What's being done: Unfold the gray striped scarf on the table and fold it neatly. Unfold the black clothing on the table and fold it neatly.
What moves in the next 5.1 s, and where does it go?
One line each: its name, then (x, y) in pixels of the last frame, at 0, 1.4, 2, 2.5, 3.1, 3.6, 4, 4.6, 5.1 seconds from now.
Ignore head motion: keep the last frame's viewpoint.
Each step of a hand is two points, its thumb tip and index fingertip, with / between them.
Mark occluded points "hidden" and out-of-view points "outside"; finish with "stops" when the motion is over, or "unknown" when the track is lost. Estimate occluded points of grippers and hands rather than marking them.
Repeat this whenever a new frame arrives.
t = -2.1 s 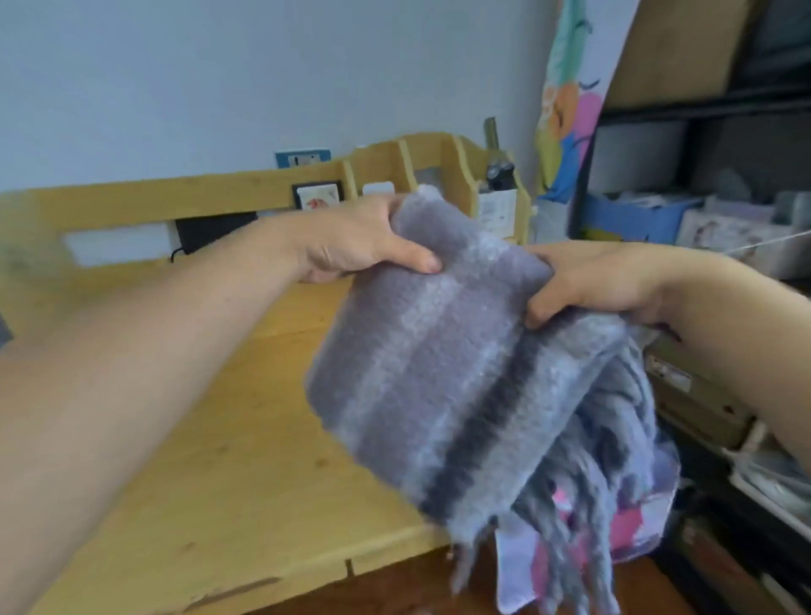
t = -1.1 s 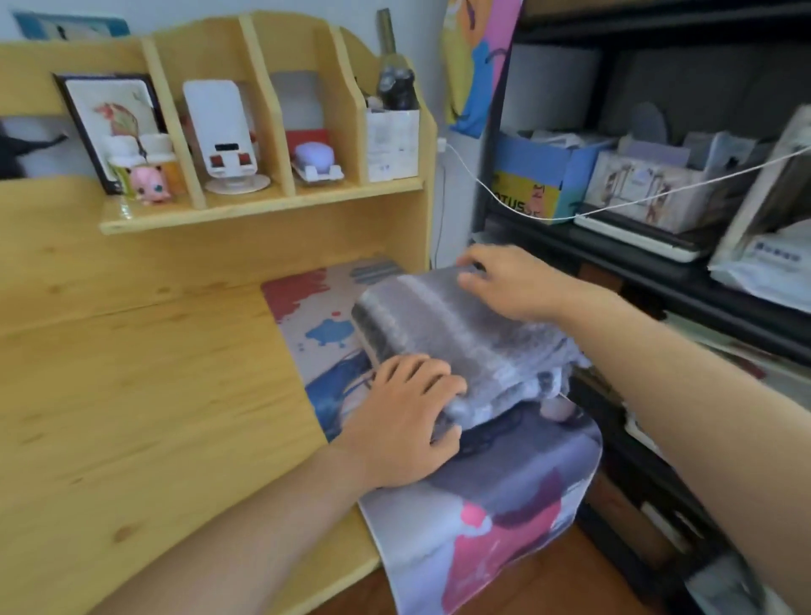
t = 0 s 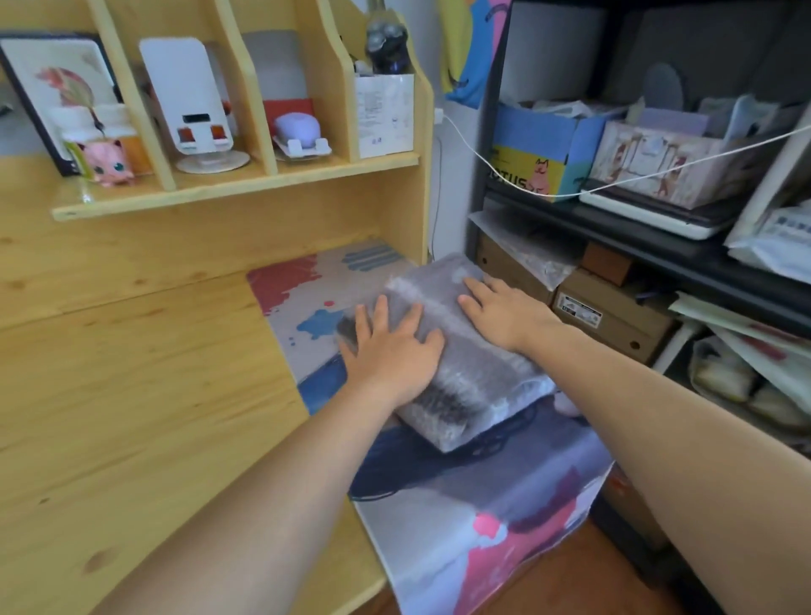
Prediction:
gray striped scarf: (459, 353) hidden hidden hidden (369, 368) stops
black cloth with white tag: hidden hidden hidden hidden (25, 523) (3, 534) outside outside outside
right hand: (463, 293)/(468, 275) outside outside unknown

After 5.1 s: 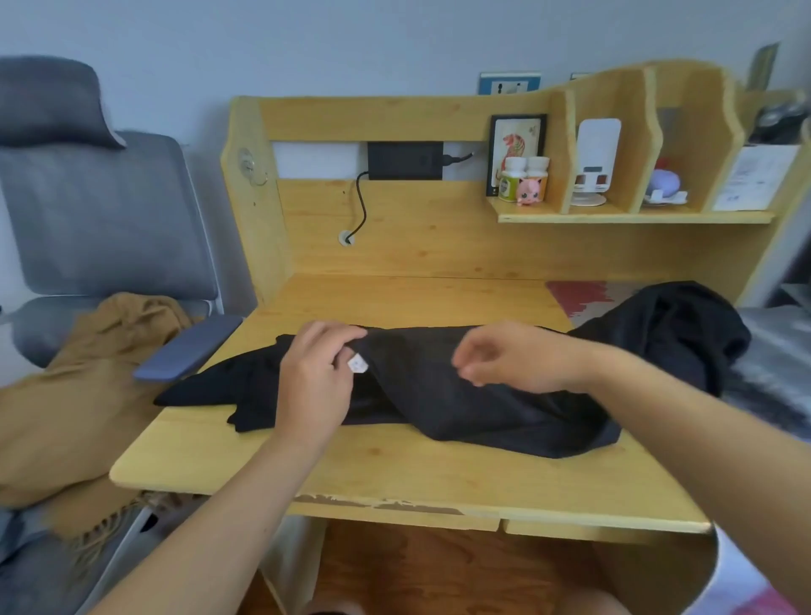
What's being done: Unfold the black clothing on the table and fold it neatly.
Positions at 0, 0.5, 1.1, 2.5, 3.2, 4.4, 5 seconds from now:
black cloth with white tag: (488, 403) (435, 365) (440, 355) (467, 247) (255, 311) (421, 238) (372, 290)
left hand: (340, 350)/(358, 332) (305, 325)/(271, 330) (215, 290)/(206, 286) (317, 4)/(317, 15) outside (204, 29)/outside (193, 136)/(204, 141)
right hand: (465, 374)/(453, 365) (481, 294)/(457, 296) (513, 278)/(521, 276) (562, 67)/(533, 72) (310, 366)/(335, 297) (642, 33)/(619, 58) (598, 305)/(551, 315)

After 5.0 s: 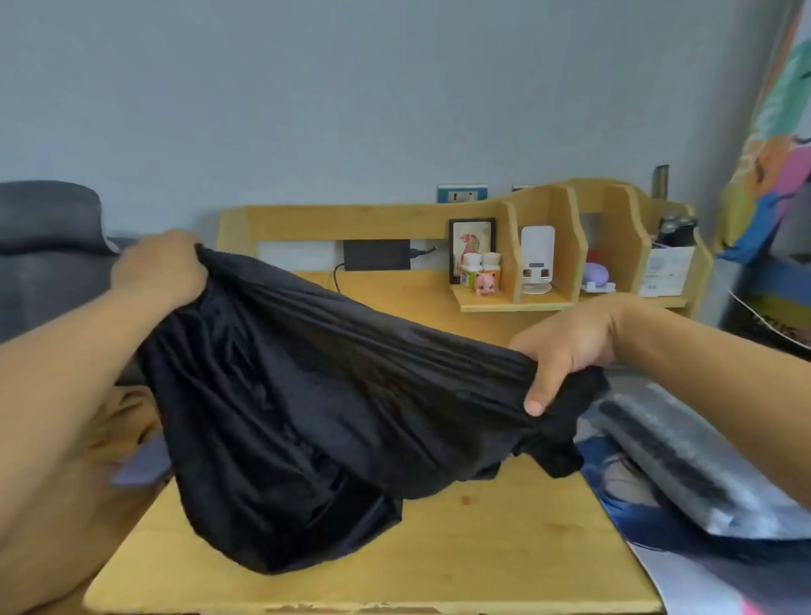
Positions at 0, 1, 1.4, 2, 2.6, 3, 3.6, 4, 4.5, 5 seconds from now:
black cloth with white tag: (348, 406) (534, 300) (596, 467) (588, 476) (541, 472) (418, 266) (417, 492) (436, 476) (449, 476) (451, 491)
left hand: (191, 269)/(200, 270) (378, 266)/(373, 267) (452, 489)/(446, 502) (381, 540)/(369, 479) (312, 571)/(309, 575) (122, 147)/(124, 144) (125, 499)/(147, 503) (199, 551)/(188, 554) (176, 530)/(162, 542) (275, 596)/(246, 601)
right hand: (534, 416)/(500, 421) outside outside (509, 543)/(483, 534) (589, 564)/(570, 562) (639, 266)/(637, 254) (584, 478)/(579, 481) (469, 583)/(472, 500) (390, 545)/(394, 486) (360, 538)/(342, 546)

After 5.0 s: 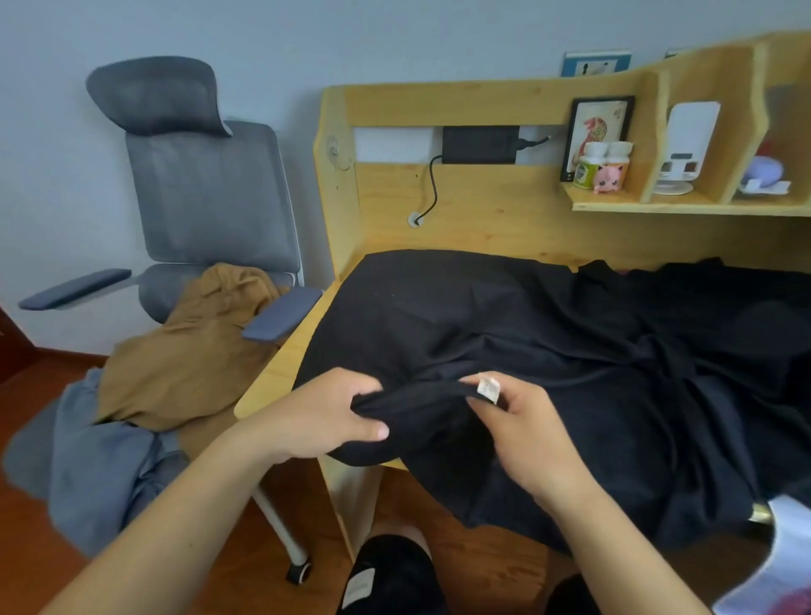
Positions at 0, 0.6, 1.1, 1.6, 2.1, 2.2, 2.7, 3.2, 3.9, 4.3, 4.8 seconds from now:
black cloth with white tag: (564, 368) (557, 378) (542, 383) (544, 383) (536, 383) (535, 382) (541, 358) (465, 358) (485, 380) (492, 366) (542, 368)
left hand: (389, 428)/(367, 426) (413, 440)/(421, 425) (407, 454)/(425, 434) (404, 459)/(420, 439) (274, 397)/(289, 384) (213, 385)/(223, 373) (343, 379)/(313, 378) (359, 370)/(347, 374) (360, 371)/(356, 377) (354, 370)/(347, 374) (350, 364)/(342, 361)
right hand: (466, 396)/(450, 399) (443, 419)/(424, 430) (463, 447)/(438, 469) (474, 462)/(455, 487) (458, 471)/(433, 462) (496, 465)/(468, 476) (467, 371)/(454, 374) (406, 281)/(417, 264) (420, 320)/(429, 306) (443, 218)/(438, 217) (468, 332)/(464, 340)

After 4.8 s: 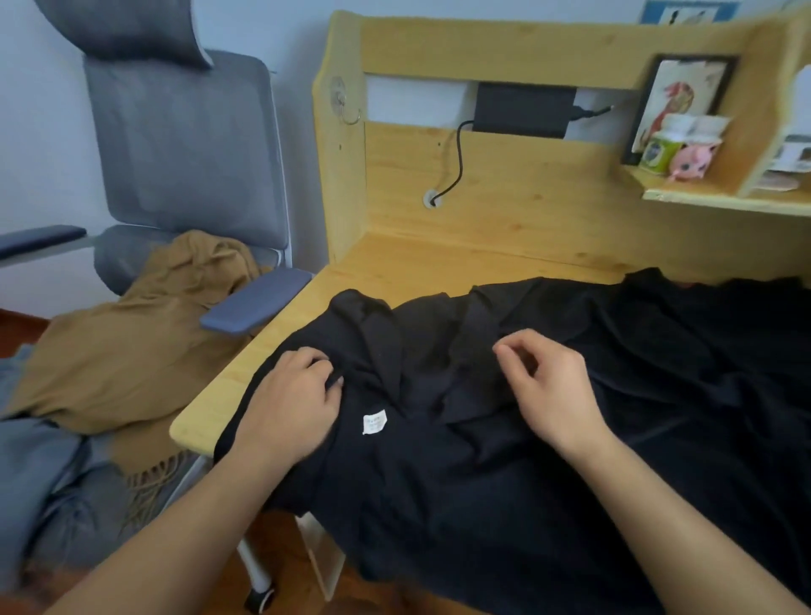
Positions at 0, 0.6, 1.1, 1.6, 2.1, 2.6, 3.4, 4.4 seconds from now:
black cloth with white tag: (596, 406) (595, 424) (626, 419) (649, 556) (642, 533) (692, 551) (687, 468) outside
left hand: (336, 375)/(326, 369) (334, 372)/(323, 364) (334, 372)/(325, 366) (415, 600)/(376, 608) (400, 538)/(426, 553) (447, 497)/(429, 465) (406, 309)/(397, 314) outside
right hand: (501, 350)/(496, 360) (474, 395)/(473, 393) (543, 341)/(541, 342) (414, 274)/(394, 292) (422, 482)/(417, 502) (470, 476)/(453, 488) (431, 329)/(420, 297) outside

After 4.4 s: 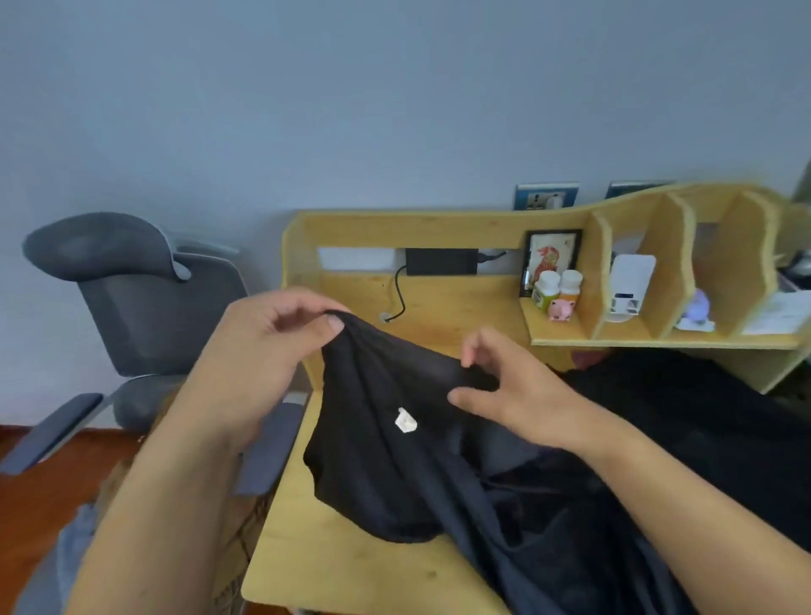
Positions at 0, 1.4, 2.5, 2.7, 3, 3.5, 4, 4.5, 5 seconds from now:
black cloth with white tag: (558, 482) (516, 368) (531, 413) (535, 414) (516, 420) (518, 406) (518, 414) (524, 420) (516, 425)
left hand: (336, 321)/(357, 314) outside (184, 36)/(183, 29) (173, 30)/(170, 19) (153, 33)/(150, 19) (141, 22)/(141, 10) (141, 54)/(144, 44) (155, 111)/(153, 94) (150, 113)/(148, 96)
right hand: (450, 394)/(462, 370) (489, 377)/(513, 351) (598, 307)/(576, 300) (578, 304)/(552, 313) (527, 376)/(512, 372) (580, 301)/(567, 306) (539, 343)/(533, 339) (596, 323)/(561, 312) (553, 348)/(551, 374)

